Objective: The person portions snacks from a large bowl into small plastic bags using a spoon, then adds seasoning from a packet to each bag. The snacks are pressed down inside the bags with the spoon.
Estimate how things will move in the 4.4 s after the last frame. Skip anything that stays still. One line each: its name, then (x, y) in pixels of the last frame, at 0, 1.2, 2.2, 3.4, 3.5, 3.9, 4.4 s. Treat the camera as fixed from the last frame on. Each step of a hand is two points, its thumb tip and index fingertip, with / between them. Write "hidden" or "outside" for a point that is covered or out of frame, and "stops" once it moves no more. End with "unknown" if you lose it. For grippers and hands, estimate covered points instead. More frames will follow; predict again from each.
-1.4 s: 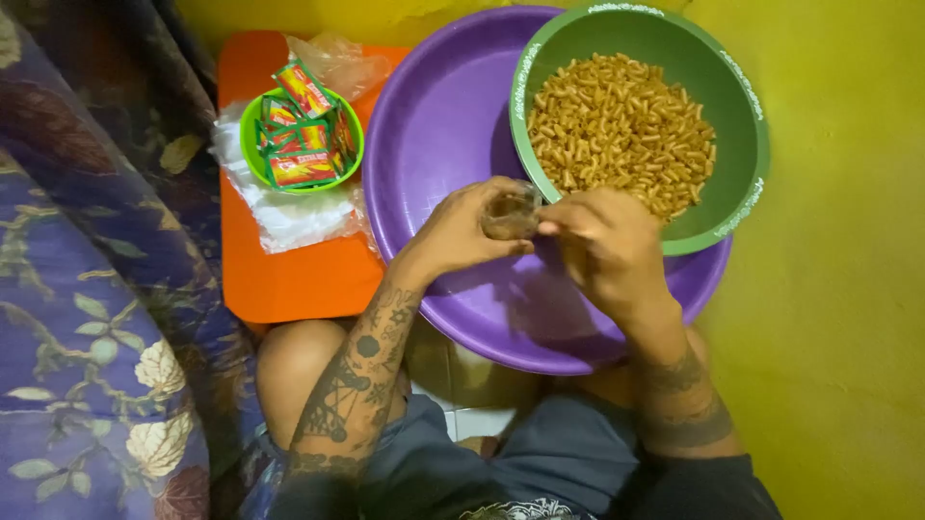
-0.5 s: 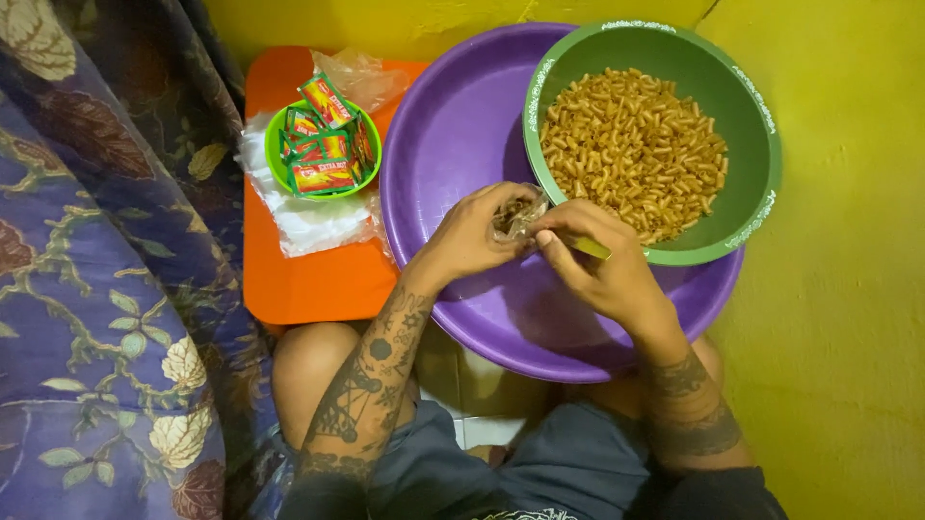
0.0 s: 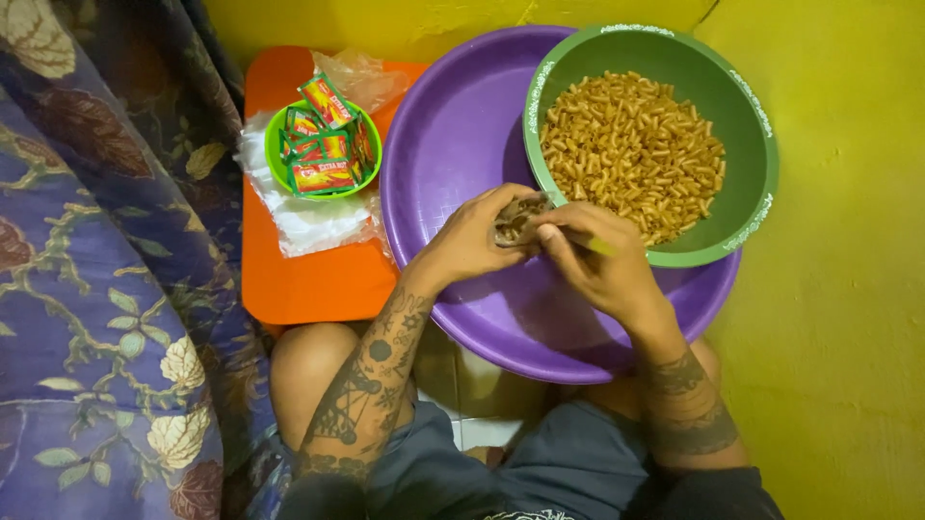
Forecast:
metal spoon: (559, 230) (561, 229) (573, 209) (570, 222) (557, 221) stops
left hand: (525, 260)/(538, 197) (526, 247)/(532, 188) (533, 247)/(530, 173) (523, 250)/(524, 193) stops
right hand: (544, 229)/(537, 223) (545, 225)/(537, 222) (570, 207)/(567, 204) (560, 219)/(551, 216) (544, 222)/(540, 216) stops

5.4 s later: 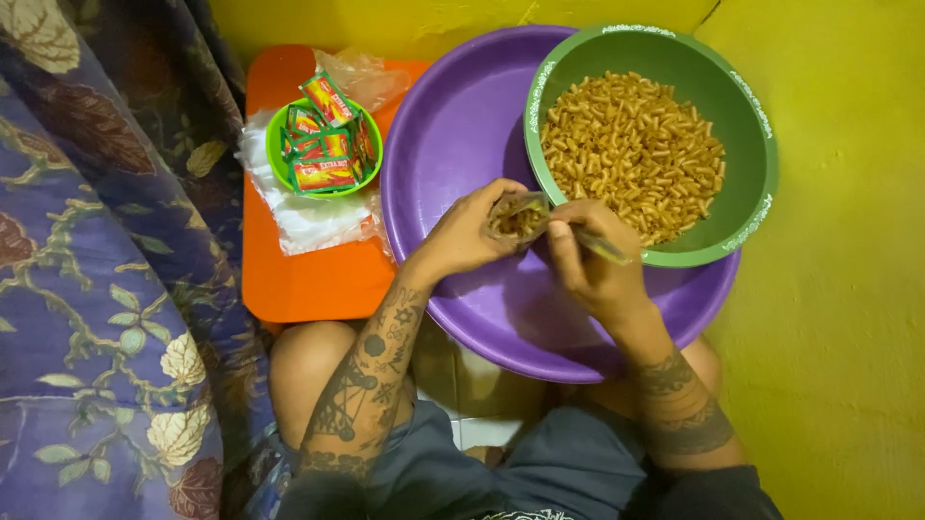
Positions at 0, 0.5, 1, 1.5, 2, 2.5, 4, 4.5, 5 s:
small clear plastic bag of snacks: (517, 218) (515, 210) (513, 213) (515, 214) (518, 217) (515, 214) (493, 178) (386, 133) (432, 155)
metal spoon: (569, 228) (546, 233) (549, 226) (558, 226) (577, 229) (561, 228) (707, 163) (687, 200) (688, 173)
left hand: (522, 248)/(528, 192) (525, 250)/(526, 194) (528, 250)/(526, 194) (527, 251)/(527, 194) (523, 251)/(528, 198) (526, 246)/(526, 193) (512, 214)/(493, 150) (397, 147)/(374, 107) (495, 198)/(451, 155)
right hand: (554, 222)/(549, 220) (526, 228)/(527, 225) (530, 224)/(525, 223) (535, 224)/(532, 221) (557, 219)/(556, 216) (542, 224)/(544, 219) (698, 153)/(667, 140) (688, 182)/(654, 205) (671, 171)/(659, 174)

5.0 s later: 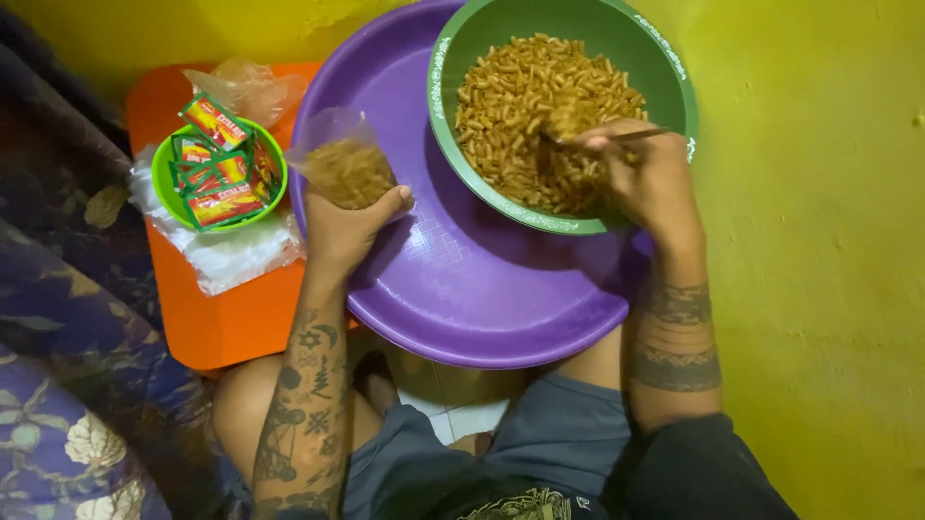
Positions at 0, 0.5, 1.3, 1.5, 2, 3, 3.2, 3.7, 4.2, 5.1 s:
small clear plastic bag of snacks: (344, 165) (366, 172) (374, 174) stops
metal spoon: (604, 140) (559, 189) (584, 181) (597, 151) (561, 190) (615, 146) (618, 157) (597, 142) (547, 190) (626, 145)
right hand: (589, 141)/(577, 146) (538, 203)/(533, 198) (571, 189)/(576, 193) (584, 155)/(580, 159) (551, 205)/(541, 199) (599, 149)/(596, 157) (592, 161)/(590, 175) (577, 146)/(572, 144) (531, 200)/(522, 193) (599, 147)/(598, 151)

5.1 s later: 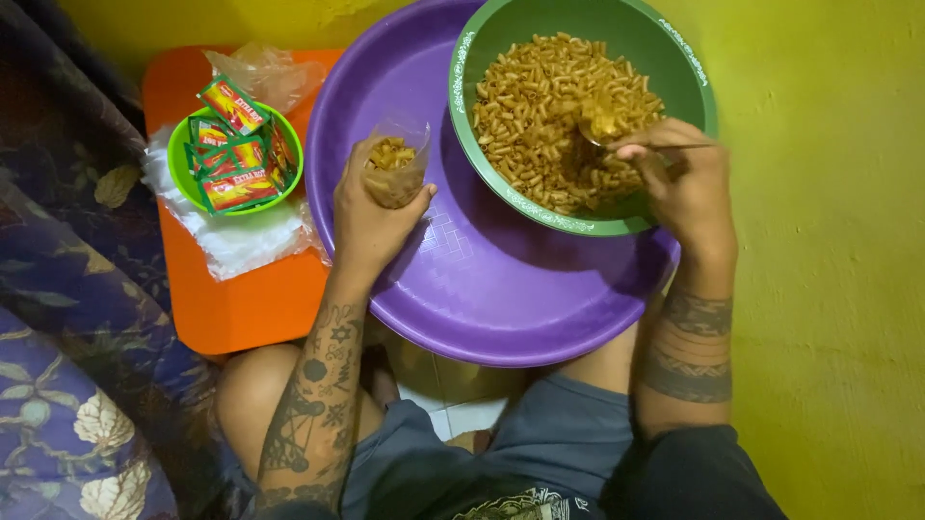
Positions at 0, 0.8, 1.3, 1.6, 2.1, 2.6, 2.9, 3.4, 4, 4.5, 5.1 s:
small clear plastic bag of snacks: (395, 166) (392, 165) (395, 165) (406, 172) (445, 190) (445, 200) (440, 201) (445, 207) stops
metal spoon: (643, 146) (642, 145) (604, 156) (612, 162) (592, 159) (519, 212) (501, 208) (519, 212) (475, 225) (485, 225) (495, 229)
left hand: (433, 189)/(391, 139) (445, 185)/(392, 139) (445, 185)/(394, 138) (444, 196)/(404, 150) (464, 234)/(448, 174) (458, 240)/(444, 177) (461, 239)/(443, 175) (463, 242)/(448, 180) (457, 242)/(448, 181) (452, 244)/(448, 177) (458, 247)/(452, 189)
right hand: (616, 147)/(615, 150) (617, 142)/(612, 147) (596, 156)/(591, 159) (611, 152)/(596, 162) (598, 145)/(576, 155) (502, 202)/(499, 200) (493, 210)/(486, 201) (512, 206)/(499, 204) (456, 225)/(445, 221) (468, 221)/(455, 216) (480, 225)/(470, 222)

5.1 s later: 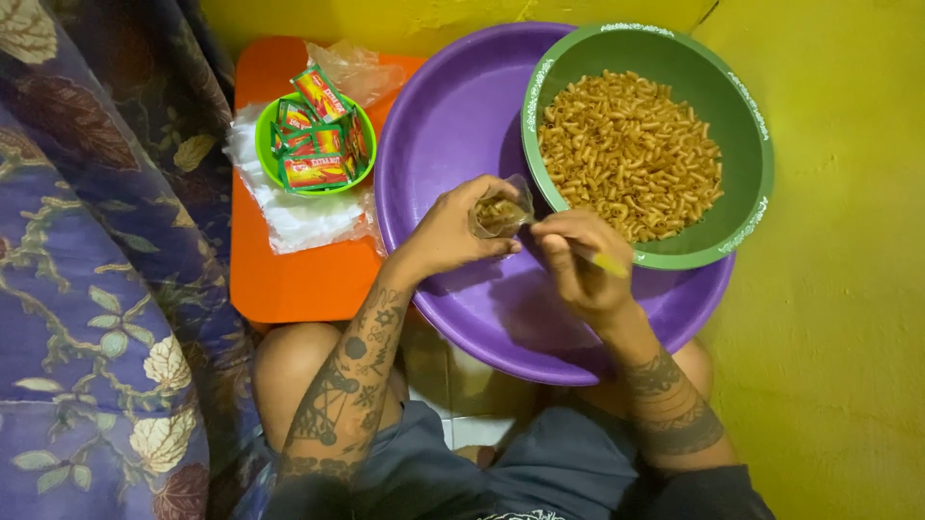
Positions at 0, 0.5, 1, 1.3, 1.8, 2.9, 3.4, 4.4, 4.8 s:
metal spoon: (558, 238) (542, 243) (537, 239) (547, 234) (538, 235) (564, 237) (555, 240) (557, 245) (564, 240)
right hand: (545, 233)/(534, 228) (528, 236)/(515, 233) (514, 236)/(505, 234) (533, 228)/(522, 227) (514, 231)/(506, 232) (550, 228)/(539, 222) (533, 228)/(525, 225) (537, 228)/(529, 231) (542, 224)/(534, 224)

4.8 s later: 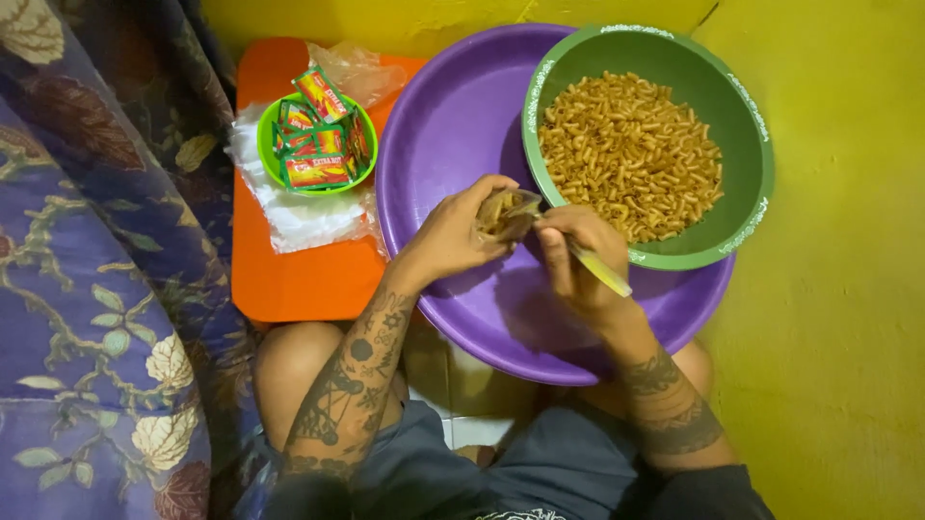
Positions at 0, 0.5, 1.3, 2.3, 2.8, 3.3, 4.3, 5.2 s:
metal spoon: (565, 240) (582, 244) (573, 245) (542, 235) (556, 238) (560, 240) (615, 226) (750, 164)
left hand: (509, 253)/(518, 188) (512, 243)/(518, 182) (513, 246)/(519, 192) (511, 263)/(518, 191) (506, 255)/(514, 196) (507, 250)/(516, 195) (519, 248)/(518, 194) (507, 228)/(504, 187)
right hand: (543, 224)/(535, 224) (564, 228)/(552, 224) (553, 225)/(541, 227) (519, 223)/(515, 217) (534, 224)/(523, 221) (540, 221)/(527, 225) (607, 214)/(588, 207) (756, 166)/(758, 164)

